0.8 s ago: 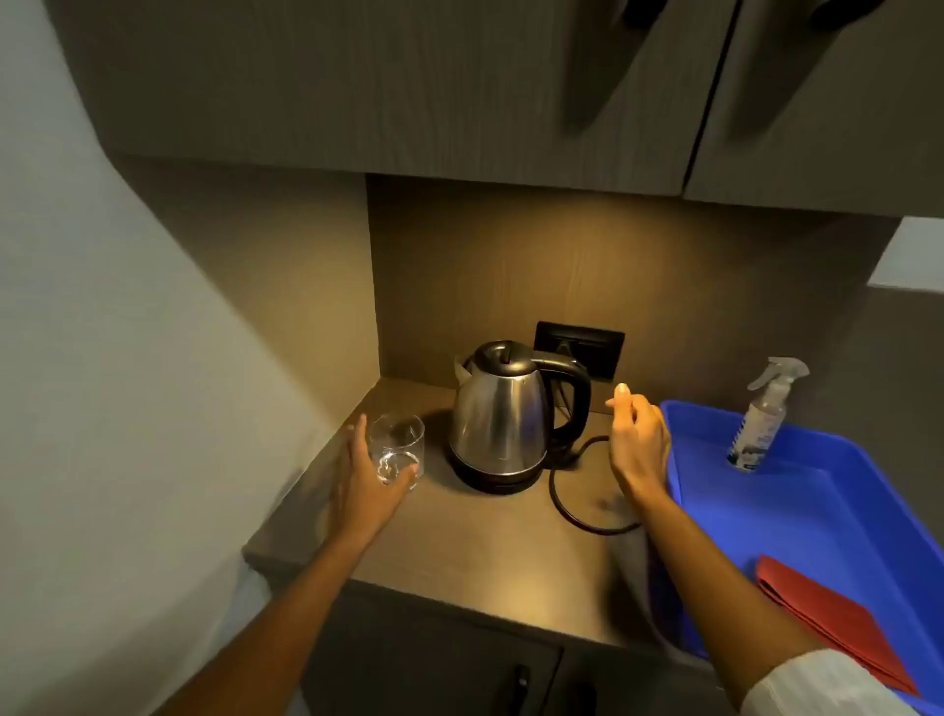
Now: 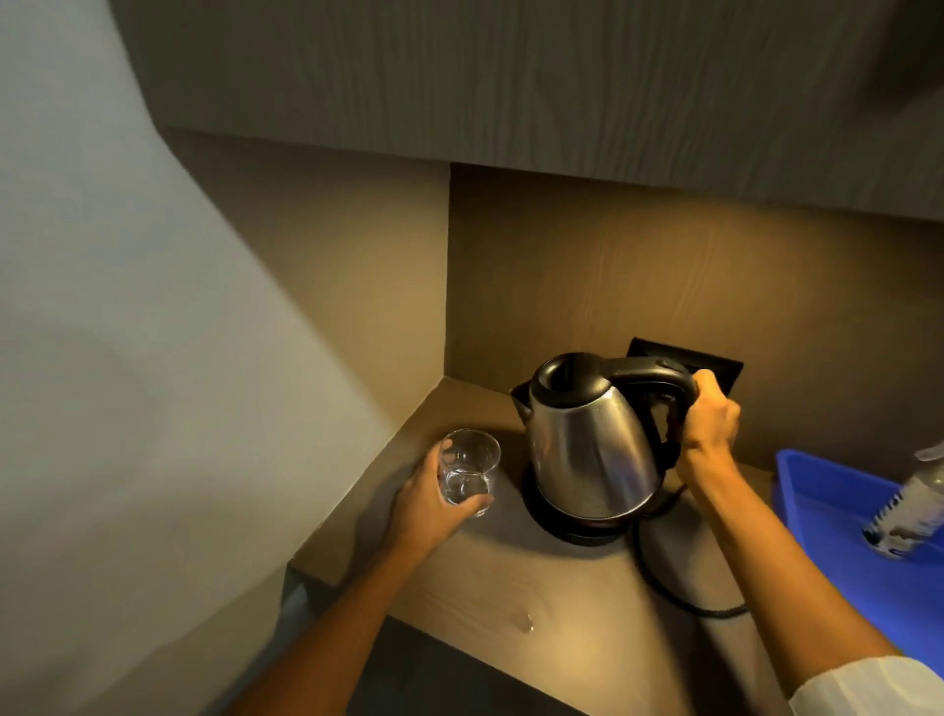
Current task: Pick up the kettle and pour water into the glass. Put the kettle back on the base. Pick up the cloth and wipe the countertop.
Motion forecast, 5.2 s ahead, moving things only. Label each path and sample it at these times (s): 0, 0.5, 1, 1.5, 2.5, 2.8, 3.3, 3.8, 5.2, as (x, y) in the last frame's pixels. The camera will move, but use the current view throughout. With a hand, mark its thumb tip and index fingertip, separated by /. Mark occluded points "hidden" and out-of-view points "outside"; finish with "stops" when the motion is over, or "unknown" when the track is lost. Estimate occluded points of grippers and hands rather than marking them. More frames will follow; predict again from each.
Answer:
stainless steel electric kettle: (593, 443) (590, 440) (576, 423) (568, 408) (593, 441) (594, 452) stops
red cloth: outside outside outside outside outside outside outside outside (510, 586)
left hand: (495, 499)/(446, 443) (491, 499)/(448, 441) (489, 500)/(447, 439) (490, 501)/(446, 439) (492, 499)/(444, 439) (493, 502)/(445, 438) (497, 501)/(423, 448) (828, 656)/(826, 625) (499, 489)/(445, 441)
right hand: (691, 379)/(672, 403) (627, 324)/(638, 372) (582, 303)/(606, 351) (558, 289)/(588, 339) (696, 379)/(680, 399) (708, 430)/(694, 447) (709, 429)/(675, 441) outside (479, 598)/(490, 556)

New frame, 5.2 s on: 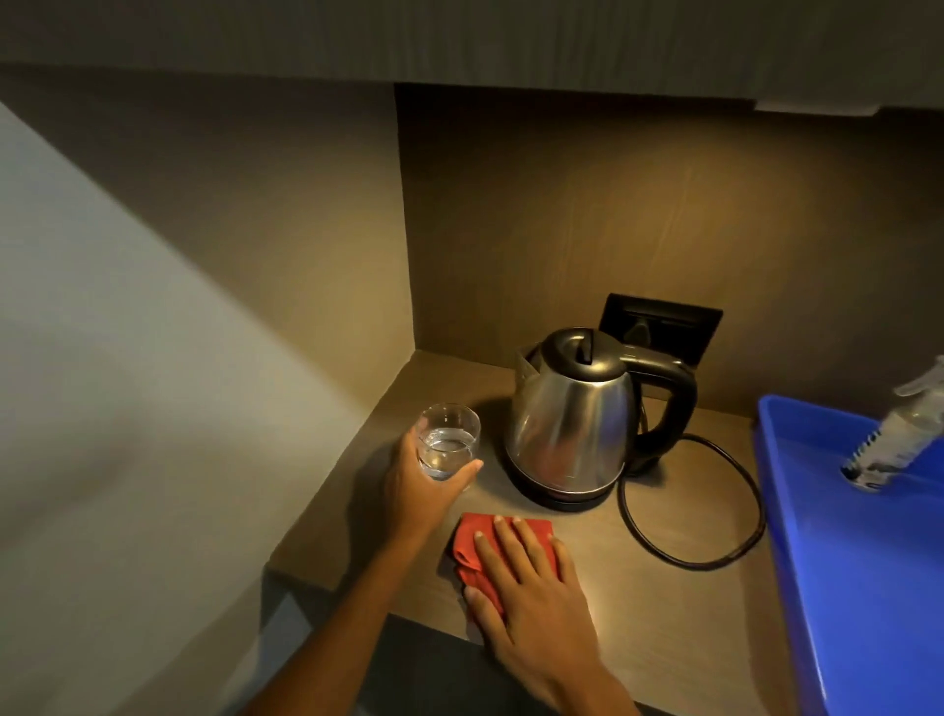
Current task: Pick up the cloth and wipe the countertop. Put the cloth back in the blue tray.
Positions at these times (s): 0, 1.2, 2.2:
clear drinking glass: (447, 443) (434, 460) (446, 481)
red cloth: (501, 555) (574, 558) (867, 608)
left hand: (482, 467)/(421, 421) (468, 487)/(405, 434) (868, 581)/(845, 549)
right hand: (469, 582)/(478, 535) (538, 588)/(560, 522) (915, 610)/(923, 587)

